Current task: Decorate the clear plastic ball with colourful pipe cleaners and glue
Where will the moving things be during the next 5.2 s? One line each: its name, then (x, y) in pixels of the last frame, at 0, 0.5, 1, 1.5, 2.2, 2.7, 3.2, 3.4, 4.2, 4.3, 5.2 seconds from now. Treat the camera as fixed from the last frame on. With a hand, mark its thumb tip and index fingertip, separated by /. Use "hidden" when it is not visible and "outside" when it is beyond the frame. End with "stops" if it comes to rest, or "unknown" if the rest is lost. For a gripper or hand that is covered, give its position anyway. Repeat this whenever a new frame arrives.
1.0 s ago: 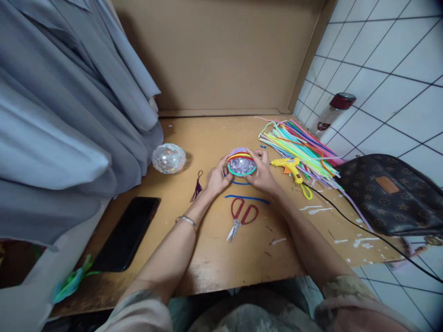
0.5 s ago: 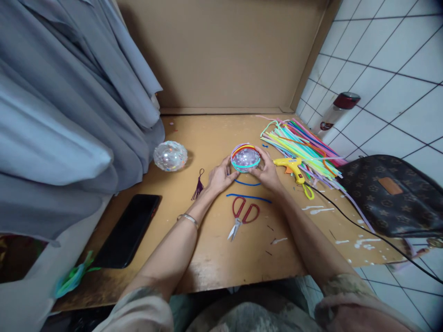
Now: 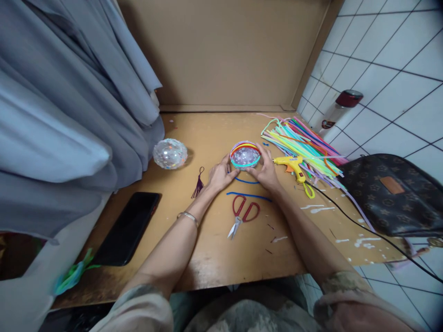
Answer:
blue pipe cleaner: (247, 182) (247, 182) (247, 182) (247, 182) (236, 176) (239, 184) (238, 180) (238, 180) (241, 181) (242, 181) (238, 180)
left hand: (238, 170)/(231, 154) (239, 170)/(230, 152) (239, 169)/(229, 152) (236, 167)/(227, 152) (216, 162)/(214, 155) (231, 181)/(234, 179) (228, 180)/(229, 184) (233, 181)/(232, 189) (233, 184)/(236, 188) (234, 185)/(237, 189) (232, 180)/(232, 185)
right hand: (243, 168)/(253, 144) (244, 167)/(255, 143) (245, 166)/(257, 143) (261, 158)/(254, 154) (243, 180)/(238, 184) (246, 187)/(242, 192) (238, 182)/(237, 184) (241, 182)/(238, 182) (248, 182)/(243, 183) (248, 182)/(243, 183) (243, 184)/(240, 186)

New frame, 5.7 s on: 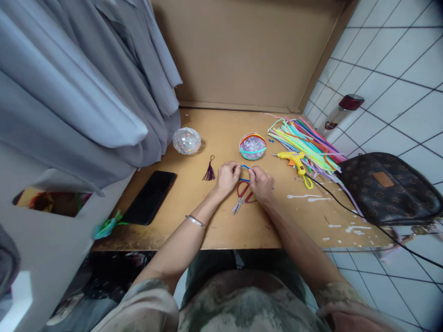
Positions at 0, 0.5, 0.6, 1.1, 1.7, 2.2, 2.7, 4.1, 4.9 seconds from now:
left hand: (239, 166)/(240, 172) (240, 171)/(241, 175) (240, 171)/(241, 176) (242, 166)/(242, 170) (249, 173)/(247, 170) (247, 174)/(244, 176) (246, 174)/(243, 176) (250, 175)/(246, 177) (249, 171)/(246, 173)

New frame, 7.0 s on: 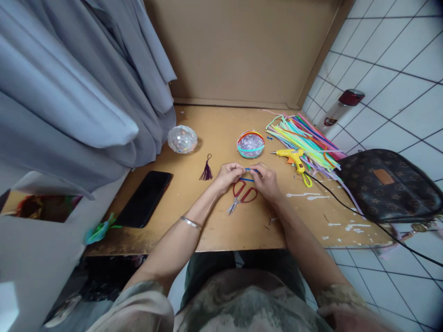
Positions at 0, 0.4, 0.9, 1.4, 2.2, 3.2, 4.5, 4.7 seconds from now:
left hand: (245, 172)/(243, 173) (246, 168)/(240, 172) (250, 167)/(245, 173) (252, 169)/(244, 176) (248, 162)/(243, 173) stops

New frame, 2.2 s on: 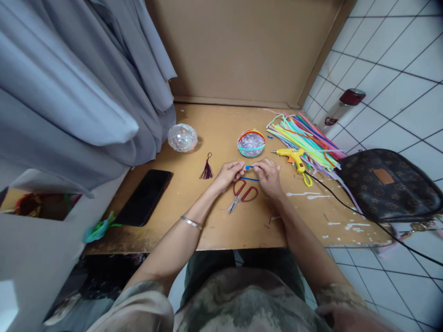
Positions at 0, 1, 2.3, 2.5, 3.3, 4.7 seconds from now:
right hand: (255, 166)/(249, 168) (245, 173)/(242, 178) (251, 168)/(247, 172) (246, 171)/(244, 177) (248, 169)/(245, 170) (251, 170)/(249, 173)

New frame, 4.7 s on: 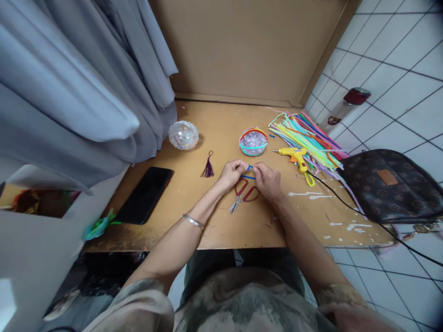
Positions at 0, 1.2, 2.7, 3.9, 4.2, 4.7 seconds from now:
blue pipe cleaner: (251, 167) (253, 170) (250, 161) (243, 163) (246, 166) (249, 163)
left hand: (249, 165)/(245, 171) (250, 169)/(249, 173) (249, 157)/(242, 166) (244, 159)/(239, 165) (244, 161)/(238, 166) (248, 159)/(241, 168)
right hand: (254, 168)/(251, 172) (250, 170)/(247, 170) (244, 162)/(246, 161) (242, 165)/(243, 168) (240, 166)/(243, 166) (244, 164)/(243, 163)

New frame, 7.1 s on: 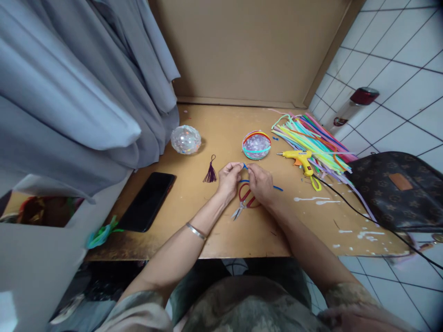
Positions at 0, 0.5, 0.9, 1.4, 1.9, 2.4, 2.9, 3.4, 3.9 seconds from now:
blue pipe cleaner: (246, 167) (249, 171) (252, 168) (253, 172) (249, 167) (247, 168) (248, 169) (250, 168) (251, 171)
left hand: (246, 164)/(240, 168) (246, 167)/(242, 172) (249, 165)/(243, 172) (251, 171)/(245, 176) (250, 167)/(244, 171) (247, 165)/(243, 169) (246, 165)/(243, 170) (248, 164)/(243, 173) (249, 171)/(244, 172)

